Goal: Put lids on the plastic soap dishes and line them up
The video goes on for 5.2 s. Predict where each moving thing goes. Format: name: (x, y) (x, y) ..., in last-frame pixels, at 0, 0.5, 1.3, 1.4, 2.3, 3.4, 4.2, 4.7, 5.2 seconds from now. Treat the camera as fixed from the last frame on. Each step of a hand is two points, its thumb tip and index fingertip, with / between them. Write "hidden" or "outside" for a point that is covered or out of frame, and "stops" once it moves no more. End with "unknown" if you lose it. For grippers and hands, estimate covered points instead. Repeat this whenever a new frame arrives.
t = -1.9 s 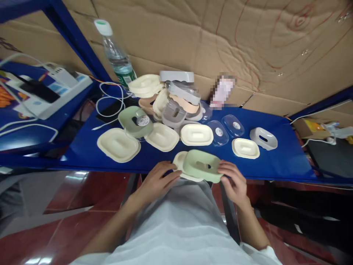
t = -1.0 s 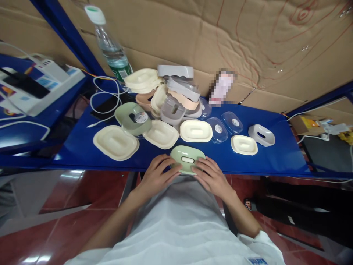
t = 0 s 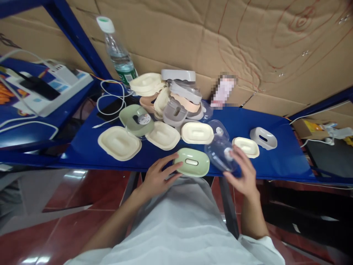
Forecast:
green slotted soap dish: (192, 162) (187, 161) (190, 161) (197, 161) (244, 117) stops
clear plastic lid: (222, 155) (191, 161) (193, 160) (199, 160) (245, 115) stops
cream soap dish base: (247, 146) (247, 146) (247, 146) (247, 146) (247, 146) (184, 158) (188, 159) hidden hidden
grey slotted soap dish: (263, 138) (263, 138) (263, 138) (263, 138) hidden (262, 139) (187, 158) (190, 159) (191, 161)
clear plastic lid: (219, 131) (219, 131) (219, 131) (219, 131) (219, 131) (219, 131) (219, 131) (226, 145) (199, 160)
left hand: (178, 173)/(181, 164) (176, 173)/(179, 164) (166, 172)/(171, 167) (144, 170)/(148, 163) (122, 167)/(123, 161) (174, 171)/(180, 168) (177, 174)/(180, 164) (177, 172)/(180, 166) (177, 171)/(179, 159)
right hand: (223, 169)/(230, 152) (197, 176)/(192, 163) (195, 175)/(193, 162) (201, 174)/(199, 161) (248, 126)/(248, 122) (256, 145)/(262, 138) (195, 172)/(188, 166) (219, 156)/(228, 145) (212, 175)/(210, 164)

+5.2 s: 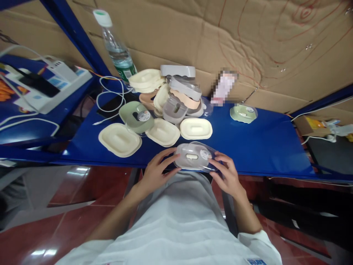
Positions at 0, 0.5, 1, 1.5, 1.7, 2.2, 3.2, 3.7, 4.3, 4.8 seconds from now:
grey slotted soap dish: (192, 158) (189, 158) (189, 157) (194, 159) (193, 159) (194, 158) (196, 159) (202, 158) (244, 135) (244, 135)
clear plastic lid: (200, 156) (191, 156) (192, 155) (196, 156) (195, 156) (196, 156) (198, 158) (204, 157) (245, 133) (245, 133)
cream soap dish base: (196, 129) (196, 129) (196, 129) (196, 129) (196, 129) (196, 129) (196, 129) (196, 129) (198, 130) (191, 158)
left hand: (178, 167)/(180, 156) (178, 168)/(181, 159) (179, 168)/(182, 157) (181, 167)/(184, 157) (183, 168)/(189, 160) (187, 167)/(186, 149) (187, 170)/(189, 154) (186, 170)/(187, 151) (180, 166)/(185, 158) (183, 170)/(186, 166)
right hand: (212, 171)/(210, 160) (198, 174)/(195, 165) (197, 172)/(193, 162) (199, 170)/(195, 161) (202, 169)/(200, 158) (202, 171)/(202, 164) (204, 172)/(202, 164) (211, 171)/(210, 162) (201, 145)/(197, 139) (202, 146)/(196, 135)

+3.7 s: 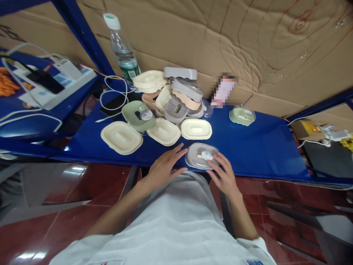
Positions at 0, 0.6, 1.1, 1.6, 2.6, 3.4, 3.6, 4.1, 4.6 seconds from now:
grey slotted soap dish: (202, 157) (244, 134) stops
clear plastic lid: (204, 155) (246, 133) stops
cream soap dish base: (196, 130) (198, 130) (190, 157) (192, 158) hidden hidden hidden hidden hidden
grey slotted soap dish: hidden hidden (191, 126) (204, 145) (226, 146) (237, 149) stops
cream soap dish base: (164, 132) (164, 132) (164, 132) (164, 132) (164, 132) (189, 139) (195, 140) (193, 146) (193, 146)
grey slotted soap dish: (176, 110) (176, 110) (176, 110) (176, 110) (176, 110) (176, 110) (176, 110) (175, 110) (189, 134)
cream soap dish base: (122, 138) (122, 138) (122, 138) (122, 138) (122, 138) (159, 152) (159, 152) (159, 152) (153, 149)
left hand: (186, 168)/(187, 149) (180, 164)/(185, 157) (183, 169)/(186, 164) (180, 163)/(184, 156) (141, 158)/(149, 152) (159, 168)/(165, 161) (159, 167)/(162, 157) (165, 165)/(168, 160) (163, 162)/(171, 155)
right hand: (210, 170)/(209, 161) (200, 144)/(198, 138) (202, 145)/(196, 134) (211, 158)/(207, 152) (230, 159)/(227, 150) (198, 153)/(197, 147) (201, 154)/(202, 146) (174, 120)/(172, 114) (205, 145)/(198, 138)

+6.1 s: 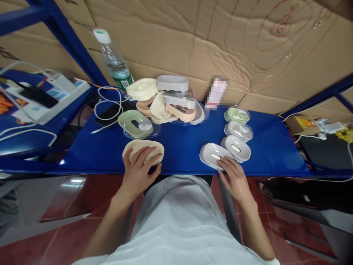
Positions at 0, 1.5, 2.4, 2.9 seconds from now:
grey slotted soap dish: (216, 156) (184, 146) stops
cream soap dish base: (143, 153) (123, 160) stops
clear plastic lid: (142, 128) (150, 130) (185, 145) (184, 145)
left hand: (158, 162)/(162, 156) (153, 143)/(151, 125) (176, 155)/(180, 142) (174, 154)/(178, 142)
right hand: (220, 172)/(217, 162) (193, 160)/(187, 151) (194, 157)/(191, 145) (195, 157)/(191, 146)

